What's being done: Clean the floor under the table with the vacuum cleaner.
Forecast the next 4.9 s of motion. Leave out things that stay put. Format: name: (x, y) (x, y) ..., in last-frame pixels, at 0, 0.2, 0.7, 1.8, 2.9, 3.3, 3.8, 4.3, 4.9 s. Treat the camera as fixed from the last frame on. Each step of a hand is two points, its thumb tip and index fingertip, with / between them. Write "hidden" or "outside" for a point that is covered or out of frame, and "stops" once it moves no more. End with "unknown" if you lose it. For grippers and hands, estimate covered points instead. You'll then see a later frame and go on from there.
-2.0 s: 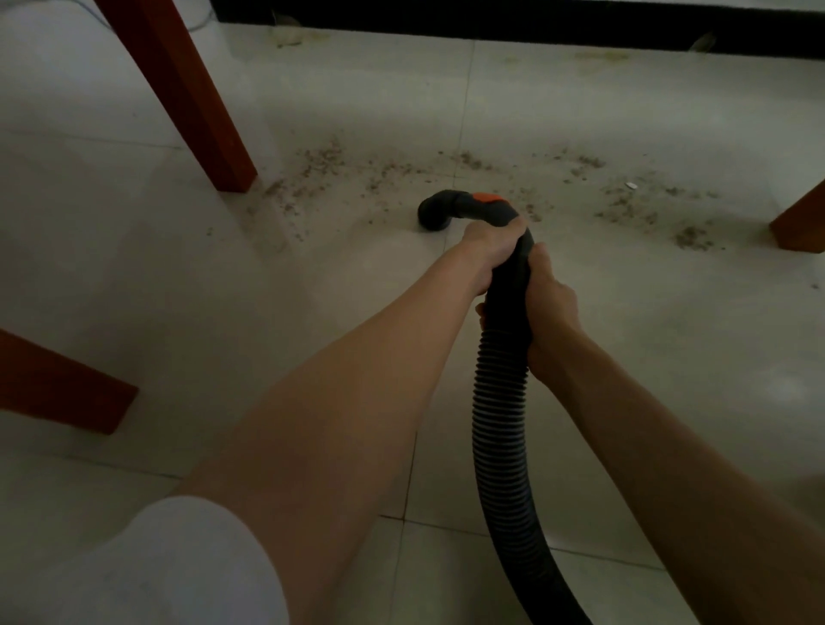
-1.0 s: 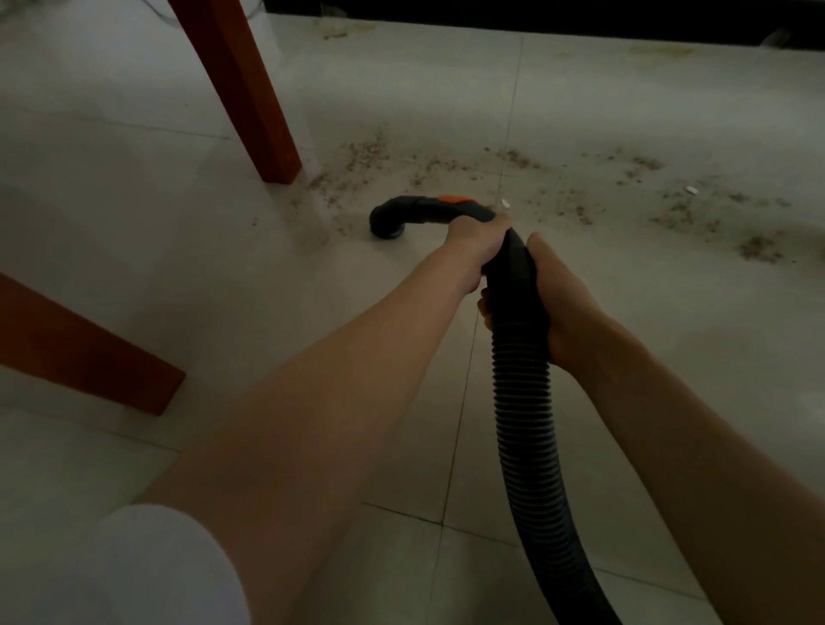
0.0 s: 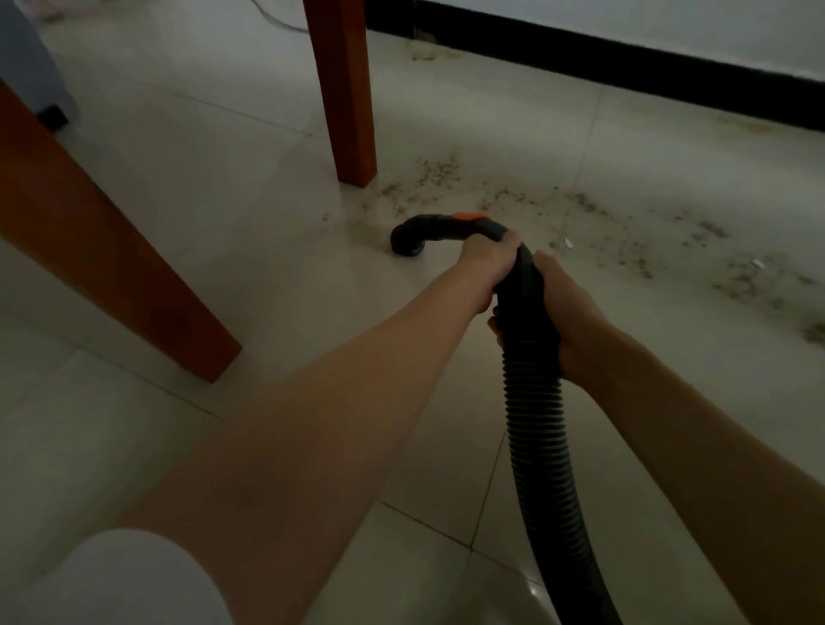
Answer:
black vacuum hose with brush nozzle: (516, 260) (498, 263) (480, 249) (415, 210) (383, 207) (401, 204) (397, 206) (389, 200) (371, 197)
left hand: (512, 234)/(496, 253) (495, 240)/(483, 258) (475, 226)/(466, 247) (408, 190)/(401, 211) (381, 187)/(378, 204) (405, 183)/(397, 205) (398, 187)/(401, 203) (392, 185)/(396, 205) (373, 185)/(382, 205)
right hand: (524, 257)/(493, 287) (499, 271)/(479, 300) (473, 256)/(449, 279) (410, 202)/(393, 235) (383, 195)/(362, 230) (402, 194)/(382, 229) (399, 202)/(376, 237) (391, 205)/(375, 238) (370, 204)/(364, 238)

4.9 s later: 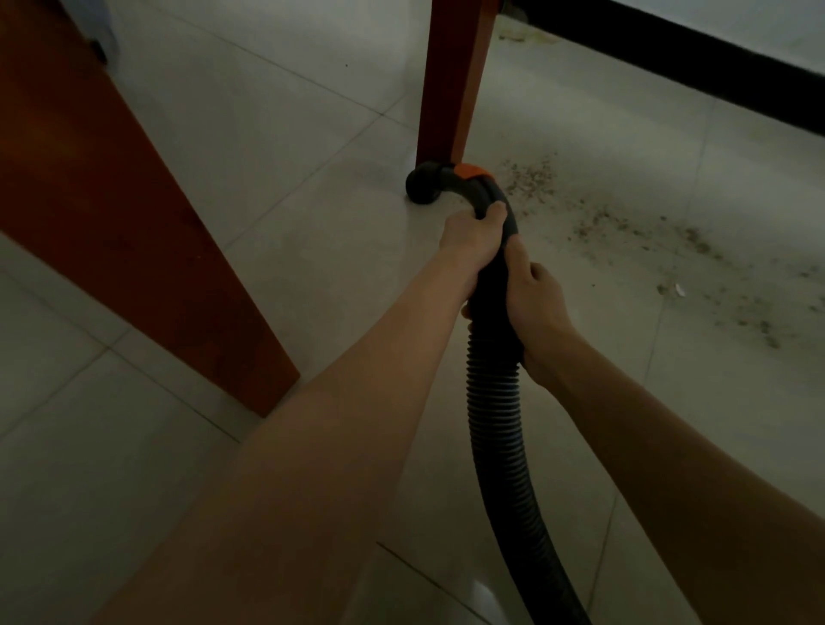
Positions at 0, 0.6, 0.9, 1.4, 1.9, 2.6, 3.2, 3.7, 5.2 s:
black vacuum hose with brush nozzle: (496, 222) (585, 274) (652, 280) (636, 292) (578, 243) (598, 253) (661, 285) (681, 309) (783, 386)
left hand: (500, 206)/(496, 228) (592, 262)/(566, 278) (659, 266)/(623, 283) (644, 275)/(609, 289) (579, 220)/(546, 232) (602, 239)/(569, 252) (670, 268)/(632, 281) (681, 287)/(640, 295) (787, 364)/(736, 369)
right hand: (506, 237)/(480, 272) (604, 308)/(563, 332) (673, 319)/(632, 341) (657, 322)/(611, 344) (589, 262)/(558, 285) (608, 281)/(571, 300) (669, 310)/(628, 330) (698, 335)/(653, 359) (803, 422)/(735, 432)

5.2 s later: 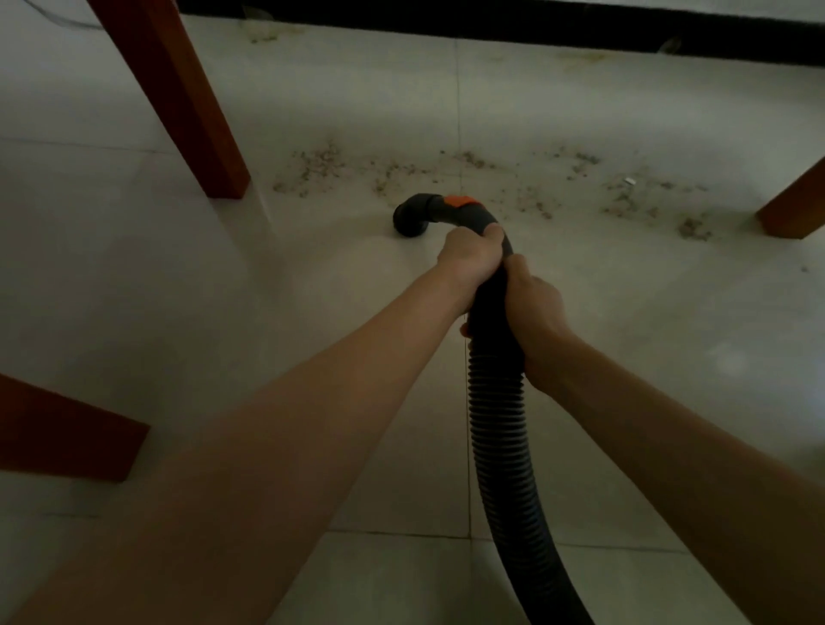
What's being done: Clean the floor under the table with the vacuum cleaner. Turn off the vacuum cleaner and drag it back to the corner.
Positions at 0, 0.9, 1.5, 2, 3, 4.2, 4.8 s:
black vacuum hose with brush nozzle: (494, 242) (601, 256) (687, 272) (745, 272) hidden hidden hidden
left hand: (492, 226)/(480, 245) (607, 245)/(581, 264) (694, 264)/(660, 282) (778, 267)/(746, 278) unknown
right hand: (501, 261)/(474, 290) (615, 280)/(584, 306) (707, 303)/(654, 323) (796, 259)/(731, 299) unknown

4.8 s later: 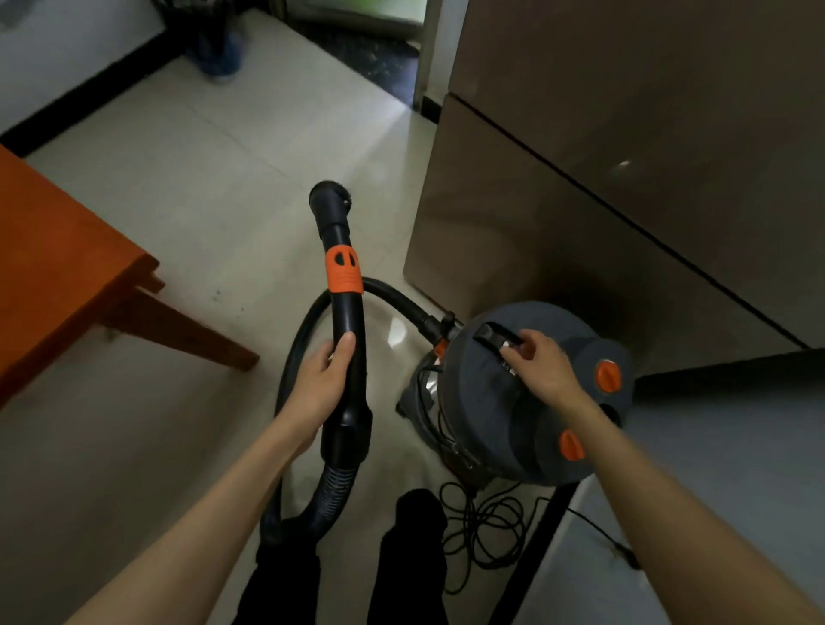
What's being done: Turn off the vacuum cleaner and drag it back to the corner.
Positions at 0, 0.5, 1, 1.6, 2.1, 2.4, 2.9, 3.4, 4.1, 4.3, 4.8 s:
black vacuum hose with brush nozzle: (348, 322) (364, 343) (361, 340) (312, 296) (240, 202) (201, 144) outside outside outside outside outside
gray vacuum cleaner canister: (518, 393) (527, 403) (522, 394) (458, 344) (402, 280) (372, 235) (338, 181) (323, 134) (272, 73) (255, 61) (249, 53)
left hand: (351, 332)/(362, 354) (369, 349)/(384, 366) (365, 347)/(379, 358) (314, 301)/(332, 317) (241, 211)/(269, 225) (206, 149)/(236, 167) outside/(178, 10) outside outside outside outside
right hand: (500, 346)/(514, 333) (500, 351)/(509, 334) (484, 338)/(496, 327) (402, 278)/(420, 276) (319, 197)/(343, 203) (279, 140)/(305, 152) (249, 71)/(272, 84) (224, 14)/(245, 28) outside outside outside

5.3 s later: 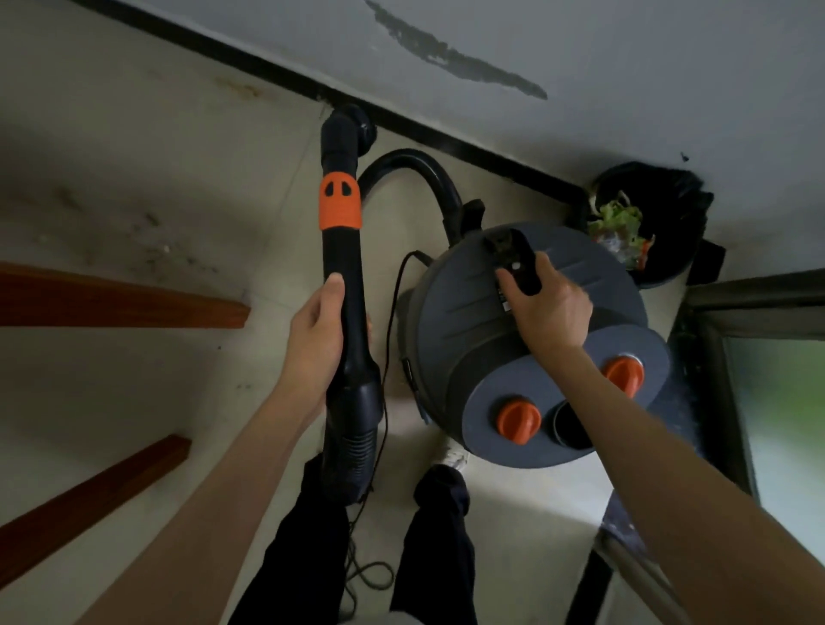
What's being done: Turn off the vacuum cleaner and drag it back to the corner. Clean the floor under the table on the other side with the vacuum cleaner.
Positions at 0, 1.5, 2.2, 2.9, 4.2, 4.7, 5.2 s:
black vacuum hose with brush nozzle: (343, 262) (180, 135) (151, 446) (287, 457) (341, 366) (335, 364) (312, 369)
gray vacuum cleaner canister: (531, 345) (421, 119) (454, 133) stops
left hand: (338, 277)/(364, 308) (197, 153)/(247, 167) (182, 480)/(223, 455) (278, 501)/(293, 479) (300, 366)/(309, 363) (295, 368)/(308, 369) (277, 375)/(290, 376)
right hand: (506, 267)/(530, 264) (350, 64)/(363, 30) (18, 382)/(50, 417) (242, 459)/(263, 469) (307, 376)/(322, 386) (309, 376)/(325, 385) (289, 381)/(303, 389)

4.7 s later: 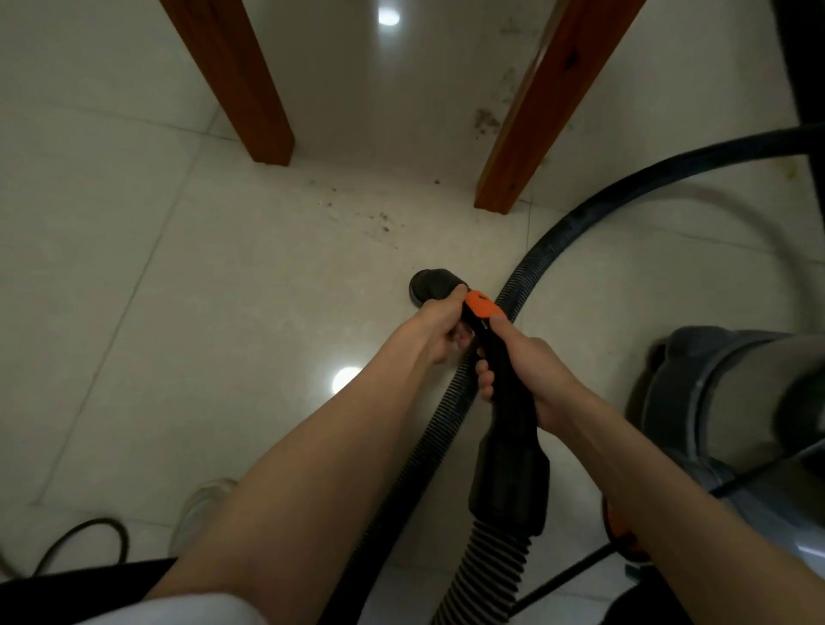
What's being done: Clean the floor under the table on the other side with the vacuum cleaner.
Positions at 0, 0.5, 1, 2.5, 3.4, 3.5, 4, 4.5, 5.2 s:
black vacuum hose with brush nozzle: (505, 361) (482, 318) (483, 311) (454, 263) (391, 237) (389, 237) (349, 226) (319, 219) (353, 210)
left hand: (463, 288)/(470, 310) (451, 256)/(455, 279) (455, 251)/(459, 272) (441, 227)/(444, 242) (377, 200)/(381, 217) (370, 201)/(373, 219) (327, 194)/(340, 205) (296, 186)/(304, 199) (339, 175)/(348, 189)
right hand: (485, 312)/(466, 348) (462, 273)/(443, 306) (470, 280)/(448, 313) (443, 247)/(427, 277) (375, 216)/(362, 243) (371, 218)/(359, 249) (322, 208)/(317, 238) (298, 200)/(293, 228) (343, 191)/(325, 221)

